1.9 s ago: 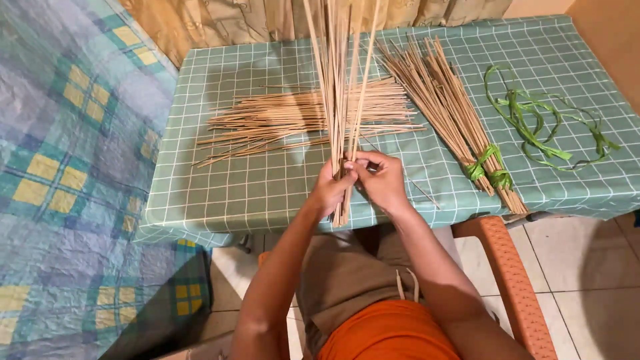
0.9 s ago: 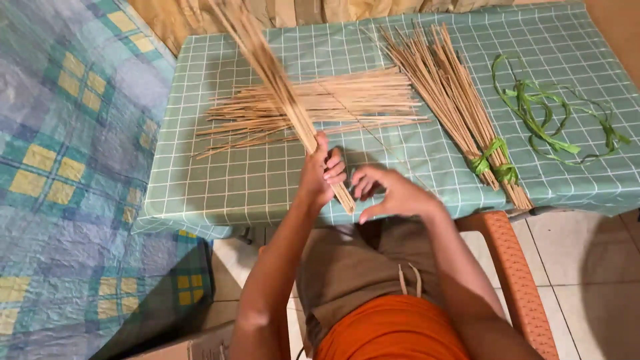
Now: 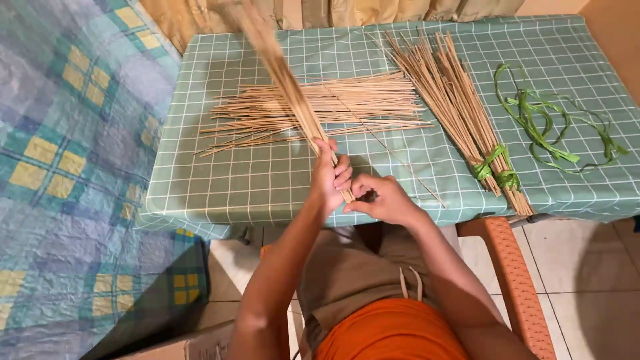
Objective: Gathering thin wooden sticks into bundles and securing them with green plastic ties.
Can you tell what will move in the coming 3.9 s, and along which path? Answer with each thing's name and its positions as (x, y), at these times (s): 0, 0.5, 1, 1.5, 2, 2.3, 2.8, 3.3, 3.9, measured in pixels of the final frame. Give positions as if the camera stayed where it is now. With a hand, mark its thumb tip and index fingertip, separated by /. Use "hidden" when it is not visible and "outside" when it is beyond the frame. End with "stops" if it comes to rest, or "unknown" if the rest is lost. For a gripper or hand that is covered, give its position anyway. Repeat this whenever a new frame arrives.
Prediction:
untied bundle of wooden sticks: (296, 102) (295, 100) (285, 103) (285, 105) (294, 111) (292, 105) (322, 100) (321, 97) (334, 96)
very thin wooden stick: (385, 147) (385, 147) (385, 147) (385, 147) (385, 147) (385, 147) (386, 147) (408, 137) hidden
left hand: (316, 137)/(336, 149) (322, 135)/(337, 158) (311, 135)/(326, 155) (309, 136)/(324, 154) (314, 136)/(329, 154) (315, 138)/(330, 155) (307, 138)/(347, 153) (320, 137)/(346, 158) (351, 147)/(355, 163)
right hand: (348, 208)/(355, 195) (350, 191)/(352, 187) (355, 208)/(351, 187) (351, 216)/(347, 191) (353, 209)/(349, 187) (349, 214)/(348, 193) (399, 169)/(404, 164) (422, 161)/(417, 157) (354, 176)/(356, 166)

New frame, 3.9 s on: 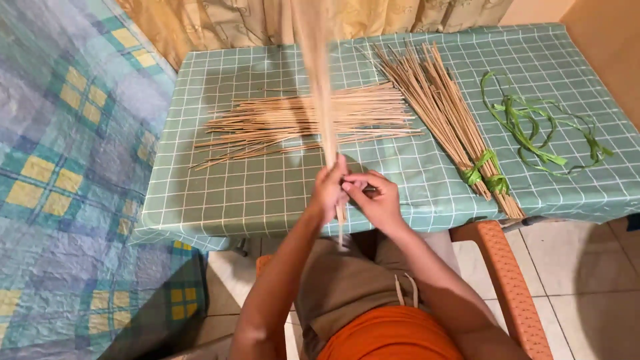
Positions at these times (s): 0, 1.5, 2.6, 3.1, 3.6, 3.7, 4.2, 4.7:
untied bundle of wooden sticks: (324, 110) (298, 115) (312, 113) (310, 107) (324, 110) (333, 111) (338, 109) (325, 108)
single wooden stick: hidden hidden (320, 141) (333, 144) (390, 106) (375, 114) hidden hidden
left hand: (342, 158)/(348, 173) (292, 152)/(328, 165) (312, 150)/(336, 169) (308, 149)/(334, 169) (322, 156)/(344, 173) (334, 156)/(354, 175) (337, 157)/(353, 178) (326, 153)/(345, 174)
right hand: (346, 186)/(348, 177) (340, 218)/(340, 204) (397, 147)/(394, 142) (399, 170)/(387, 168) (370, 168)/(367, 158) (358, 173)/(354, 165) (351, 181)/(351, 171) (347, 183)/(345, 168)

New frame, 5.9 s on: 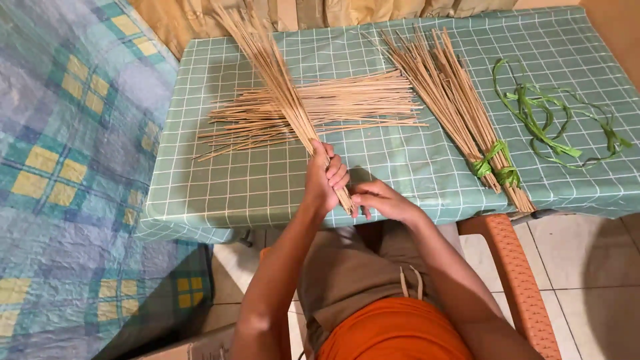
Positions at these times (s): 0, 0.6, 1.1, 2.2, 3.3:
untied bundle of wooden sticks: (290, 108) (240, 102) (255, 158) (248, 173) (260, 165)
single wooden stick: hidden hidden (322, 131) (322, 131) (335, 121)
left hand: (310, 140)/(331, 154) (320, 144)/(321, 175) (344, 157)/(361, 150) (339, 155)/(352, 147) (343, 153)/(350, 136)
right hand: (353, 199)/(355, 209) (346, 201)/(348, 206) (379, 173)/(374, 173) (409, 139)/(405, 132) (433, 138)/(423, 130)

